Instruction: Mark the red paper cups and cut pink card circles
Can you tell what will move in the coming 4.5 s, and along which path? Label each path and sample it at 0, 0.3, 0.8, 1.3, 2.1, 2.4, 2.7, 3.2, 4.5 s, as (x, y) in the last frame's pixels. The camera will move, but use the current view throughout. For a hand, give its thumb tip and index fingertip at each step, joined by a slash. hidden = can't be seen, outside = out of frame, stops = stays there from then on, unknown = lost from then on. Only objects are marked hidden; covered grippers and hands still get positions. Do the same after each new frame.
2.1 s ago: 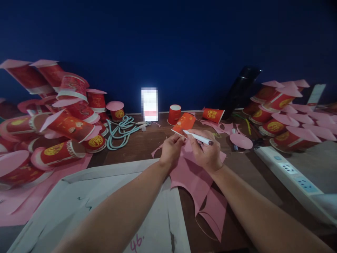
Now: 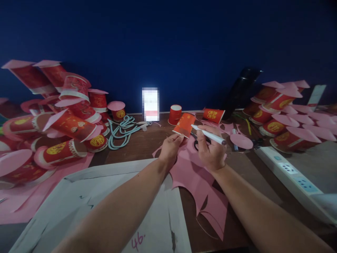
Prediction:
white marker pen: (210, 135) (205, 136) (201, 136) (200, 137) (201, 136) stops
left hand: (186, 135)/(186, 139) (186, 134)/(186, 138) (185, 133)/(185, 135) (184, 133)/(184, 135) (181, 134)/(181, 134) (181, 133)/(181, 134) (181, 133)/(181, 134) (182, 133)/(183, 134) (186, 135)/(186, 137)
right hand: (199, 133)/(197, 128) (195, 135)/(193, 130) (192, 135)/(191, 133) (191, 136)/(190, 133) (192, 136)/(190, 133) stops

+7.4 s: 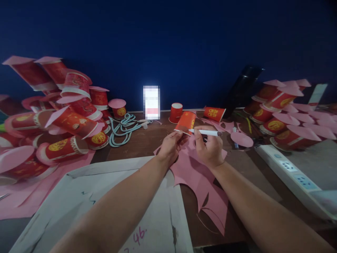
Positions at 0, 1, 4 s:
white marker pen: (205, 132) (202, 130) (203, 116)
left hand: (183, 131)/(184, 131) (179, 130)/(179, 129) (176, 120)/(184, 116)
right hand: (196, 132)/(195, 130) (193, 133)/(195, 127) (198, 117)/(199, 106)

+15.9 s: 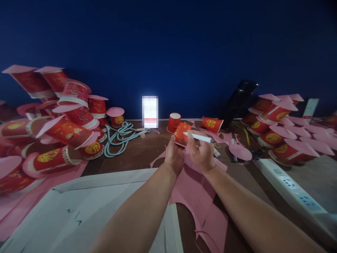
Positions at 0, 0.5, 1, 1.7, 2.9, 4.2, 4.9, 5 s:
left hand: (174, 135)/(180, 131) (176, 134)/(182, 131) (174, 135)/(180, 131) (173, 135)/(180, 130) (180, 134)/(180, 132) (189, 135)/(188, 131) stops
right hand: (189, 137)/(188, 132) (187, 137)/(185, 133) (188, 137)/(186, 132) (188, 136)/(187, 133) (197, 133)/(195, 126) (194, 134)/(191, 129) stops

